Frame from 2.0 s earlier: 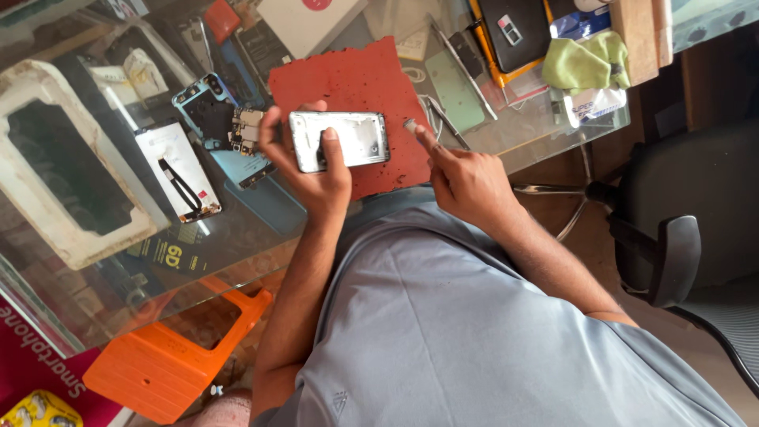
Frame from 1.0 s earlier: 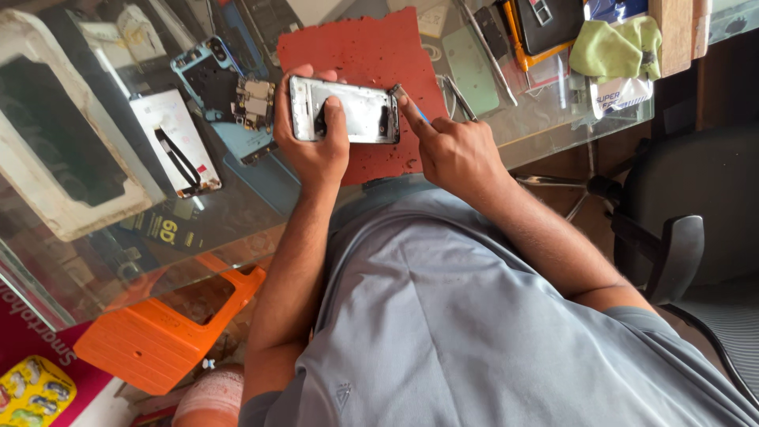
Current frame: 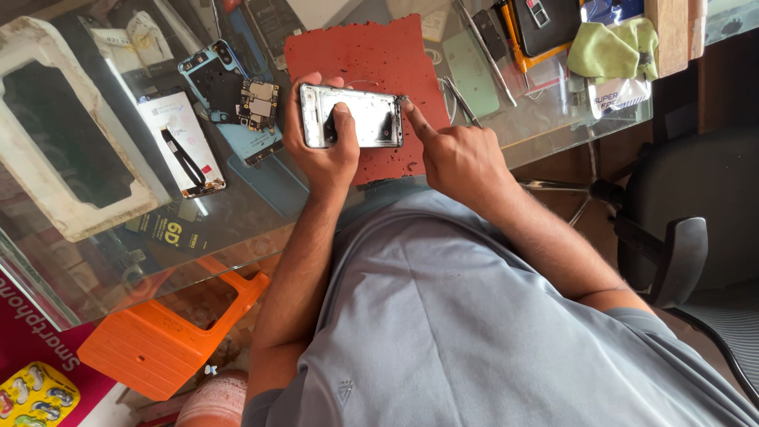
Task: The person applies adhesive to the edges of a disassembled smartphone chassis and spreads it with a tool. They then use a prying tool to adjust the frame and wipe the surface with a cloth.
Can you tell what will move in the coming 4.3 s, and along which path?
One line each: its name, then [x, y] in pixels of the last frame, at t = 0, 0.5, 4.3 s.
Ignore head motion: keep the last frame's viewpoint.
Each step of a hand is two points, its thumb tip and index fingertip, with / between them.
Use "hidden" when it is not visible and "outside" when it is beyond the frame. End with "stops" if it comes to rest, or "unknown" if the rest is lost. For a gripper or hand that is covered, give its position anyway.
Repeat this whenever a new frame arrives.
disassembled smartphone chassis: [351, 117] [351, 117] [389, 119]
blue-handled cleaning brush: [417, 121] [425, 115] [525, 131]
left hand: [339, 106]/[318, 75] [336, 103]/[312, 73] [360, 110]/[336, 81]
right hand: [435, 148]/[410, 98] [436, 145]/[412, 93] outside

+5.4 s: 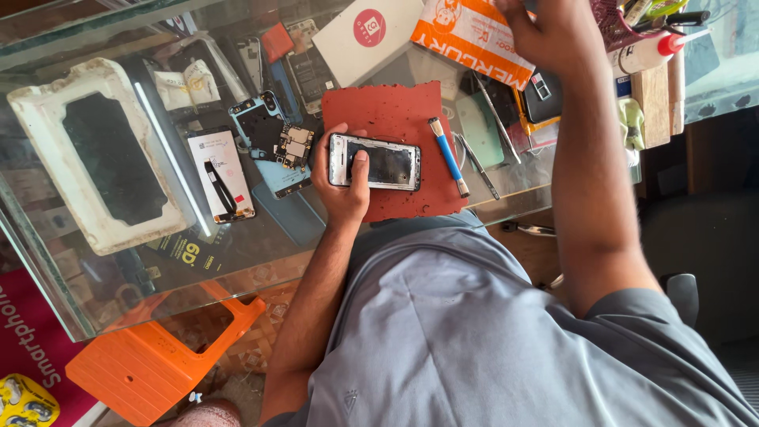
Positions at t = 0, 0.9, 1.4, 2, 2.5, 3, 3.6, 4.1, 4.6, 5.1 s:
disassembled smartphone chassis: [375, 164] [385, 161] [420, 183] [420, 183] [420, 183] [420, 183] [389, 151] [377, 146] [369, 153] [367, 156]
blue-handled cleaning brush: [448, 157] [448, 157] [448, 157] [448, 157] [448, 157] [448, 157] [448, 157] [448, 157] [396, 107] [340, 102]
orange and white Mercury packet: [474, 36] [480, 34] [462, 126] [457, 135] [410, 119] [435, 119] [541, 47] [503, 59] stops
replacement phone screen: hidden hidden [477, 138] [482, 146] [499, 85] [480, 96] hidden hidden hidden hidden
left hand: [362, 153]/[343, 125] [375, 137]/[349, 119] [429, 154]/[416, 83] [413, 142]/[400, 96] [378, 155]/[361, 80] [404, 149]/[388, 79] [379, 126]/[321, 88] [382, 152]/[336, 128] [364, 135]/[355, 128] [364, 133]/[357, 127]
right hand: [513, 7]/[513, 4] [495, 71]/[527, 2] [444, 183]/[469, 96] [471, 149]/[471, 129] [574, 64]/[553, 66] [504, 90]/[510, 89] [557, 73]/[606, 63] [466, 139]/[472, 124] [404, 136]/[414, 122] [377, 134]/[361, 116]

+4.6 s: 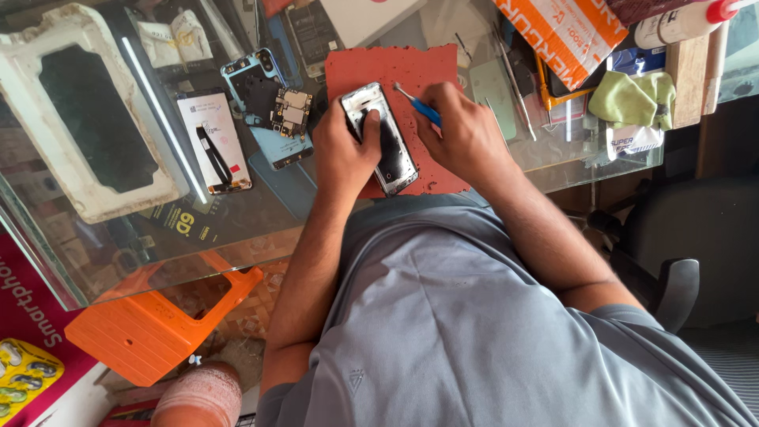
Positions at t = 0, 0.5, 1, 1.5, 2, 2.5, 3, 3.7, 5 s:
disassembled smartphone chassis: [379, 139] [377, 141] [377, 138] [380, 139] [381, 137] [377, 126] [380, 127] [386, 131] [390, 171]
blue-handled cleaning brush: [426, 111] [379, 105] [399, 100] [404, 104] [429, 145] [447, 167] [449, 181] [453, 173] [446, 182]
left hand: [373, 111]/[362, 103] [372, 109]/[365, 101] [374, 107]/[368, 104] [373, 107]/[370, 103] [373, 106]/[368, 104] [360, 102]/[357, 85] [361, 105]/[355, 90] [365, 124]/[355, 104] [380, 171]/[351, 147]
right hand: [417, 115]/[430, 100] [388, 113]/[370, 91] [405, 110]/[393, 92] [405, 121]/[390, 95] [433, 157]/[416, 136] [444, 178]/[431, 155] [440, 190]/[425, 164] [436, 186]/[427, 156] [431, 200]/[429, 158]

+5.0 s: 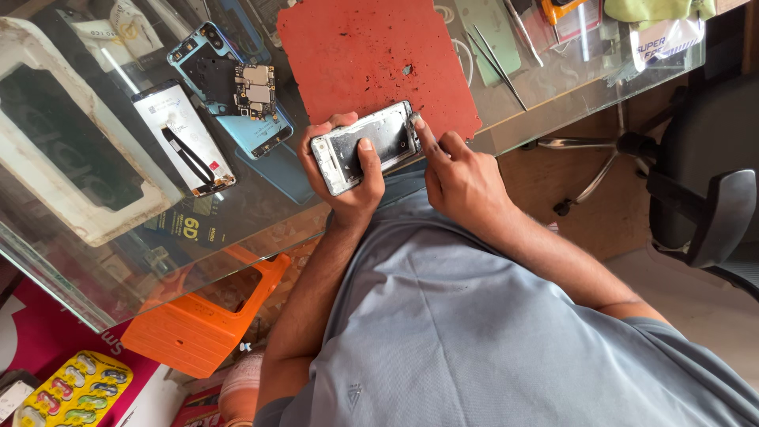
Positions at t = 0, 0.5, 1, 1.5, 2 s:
blue-handled cleaning brush: [435, 146] [426, 131] [421, 128] [418, 131] [428, 139]

